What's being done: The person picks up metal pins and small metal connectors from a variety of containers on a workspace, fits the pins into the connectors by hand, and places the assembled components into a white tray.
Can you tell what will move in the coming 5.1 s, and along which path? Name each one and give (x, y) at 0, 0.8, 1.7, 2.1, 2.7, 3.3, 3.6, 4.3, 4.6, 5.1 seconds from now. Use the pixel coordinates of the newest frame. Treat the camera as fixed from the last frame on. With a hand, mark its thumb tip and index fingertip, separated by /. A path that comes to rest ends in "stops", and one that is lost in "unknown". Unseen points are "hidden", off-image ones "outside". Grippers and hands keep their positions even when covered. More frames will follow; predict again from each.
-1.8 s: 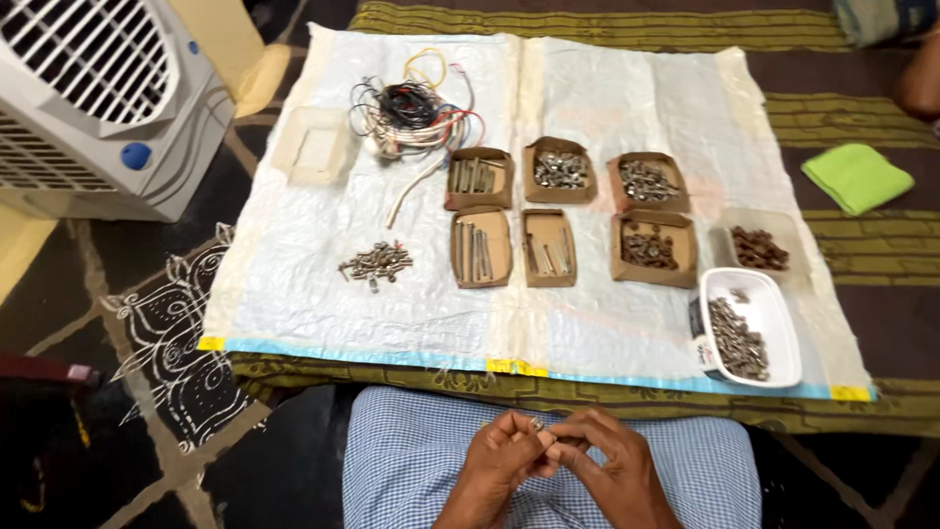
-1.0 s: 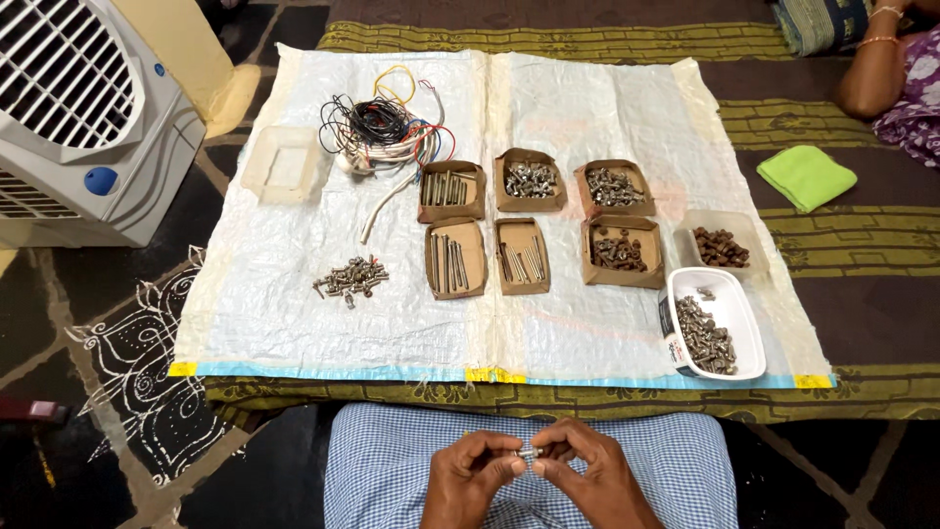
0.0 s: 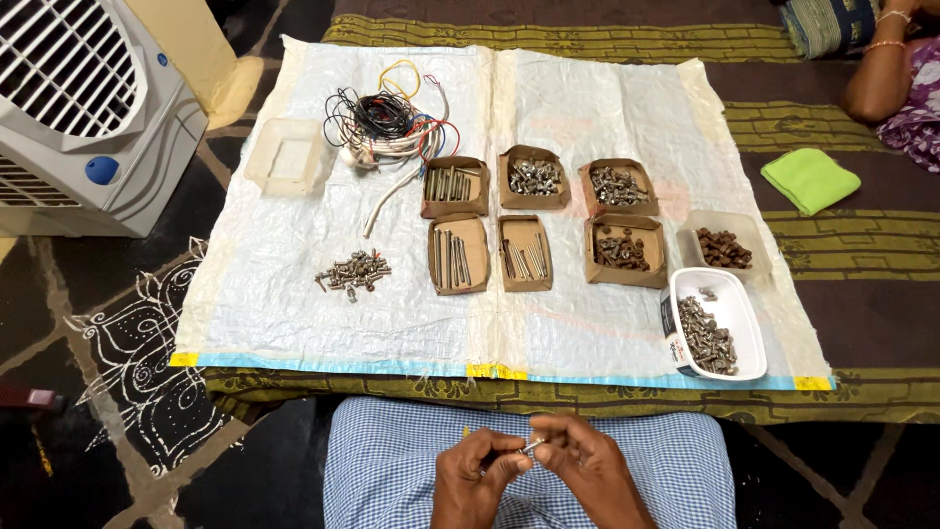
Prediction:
left hand: (527, 459)/(521, 448) (525, 449)/(523, 445) (525, 449)/(522, 443) (521, 449)/(518, 446) (517, 453)/(519, 446) (514, 451)/(515, 449) (518, 451)/(517, 445) (518, 451)/(517, 445) (520, 445)/(522, 446) (515, 436)/(515, 456)

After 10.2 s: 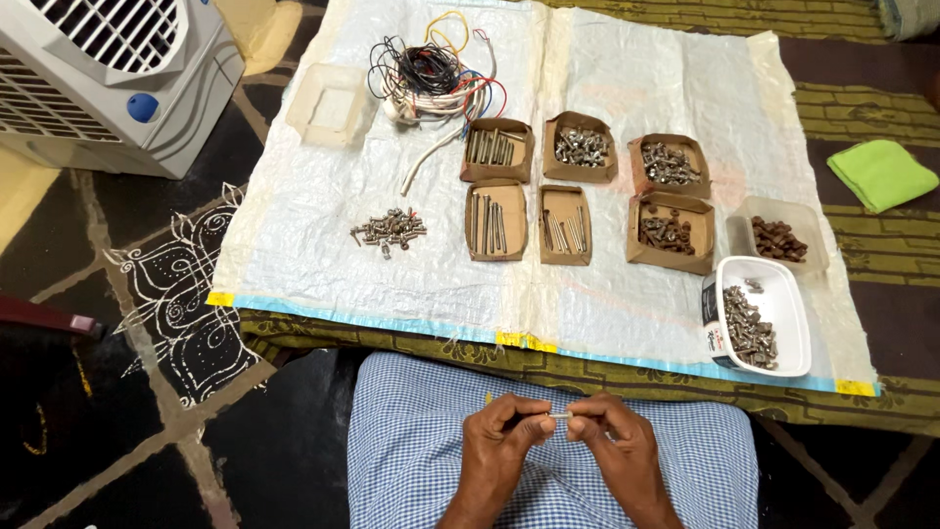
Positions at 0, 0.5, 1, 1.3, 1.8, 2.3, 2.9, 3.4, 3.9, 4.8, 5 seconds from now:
small metal connector: (566, 414) (566, 416) (568, 414) (568, 416) (571, 419) (569, 418) (570, 416) (577, 412) (648, 389) (760, 315) (760, 311)
thin metal pin: (552, 414) (553, 416) (553, 416) (553, 417) (558, 419) (556, 420) (557, 418) (564, 412) (636, 388) (492, 322) (405, 324)
left hand: (548, 416)/(548, 412) (549, 417)/(549, 411) (550, 419)/(549, 414) (553, 420)/(551, 414) (554, 424)/(553, 416) (554, 424)/(554, 417) (555, 423)/(553, 416) (563, 418)/(560, 408) (631, 391)/(635, 384) (495, 328)/(493, 319) (418, 325)/(412, 319)
right hand: (569, 427)/(570, 409) (569, 427)/(571, 406) (571, 426)/(570, 411) (572, 425)/(571, 405) (571, 429)/(571, 409) (572, 426)/(572, 405) (572, 428)/(571, 407) (577, 424)/(581, 400) (643, 398)/(642, 379) (764, 317)/(768, 309) (764, 314)/(775, 309)

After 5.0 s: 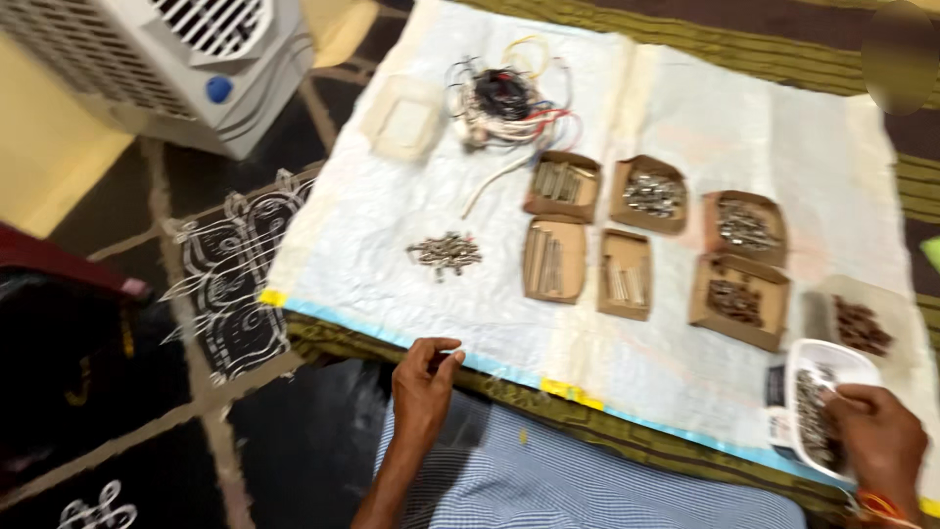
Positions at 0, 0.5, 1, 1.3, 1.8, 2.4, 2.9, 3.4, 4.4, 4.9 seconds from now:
thin metal pin: (448, 351) hidden hidden hidden (627, 489) (624, 500) (618, 500) (617, 494) (617, 493) (609, 490)
small metal connector: hidden hidden (457, 286) (566, 403) (638, 484) (638, 497) (631, 500) (628, 494) stops
left hand: (461, 354)/(456, 346) (447, 278)/(434, 271) (456, 293)/(453, 291) (557, 411)/(557, 385) (645, 515)/(642, 474) (630, 510)/(633, 489) (625, 507)/(630, 489) (619, 499)/(625, 484) (617, 499)/(622, 485) (611, 496)/(617, 481)
right hand: (830, 398)/(843, 395) (811, 395)/(828, 395) (774, 418)/(782, 417) (640, 451)/(646, 423) (652, 494)/(645, 472) (647, 508)/(644, 489) (638, 512)/(639, 496) (636, 505)/(637, 489) (629, 501)/(629, 482) (628, 500)/(624, 475)

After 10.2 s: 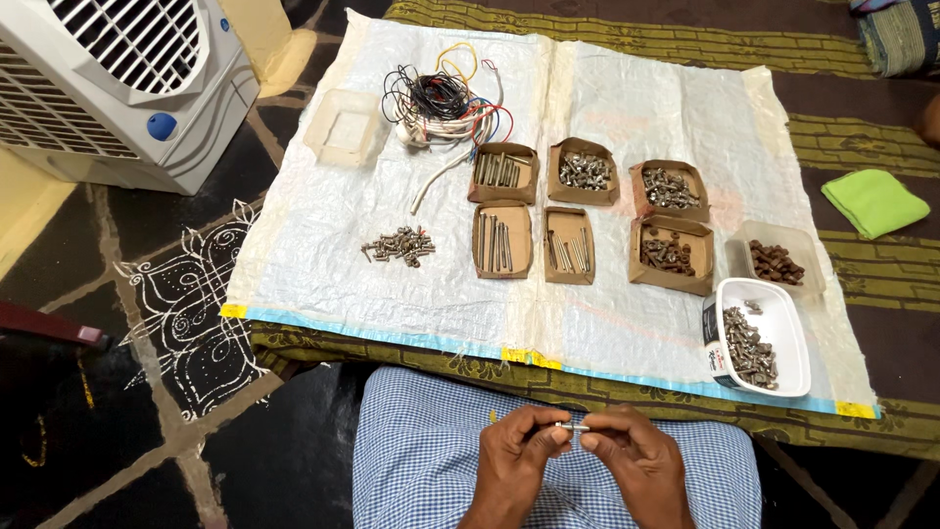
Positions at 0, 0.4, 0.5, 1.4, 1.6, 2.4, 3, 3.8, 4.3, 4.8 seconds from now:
right hand: (587, 441)/(587, 421) (597, 435)/(600, 423) (598, 434)/(600, 423) (593, 435)/(594, 418) (593, 434)/(592, 419) (601, 422)/(590, 435) (593, 431)/(588, 431) (584, 436)/(584, 421) stops

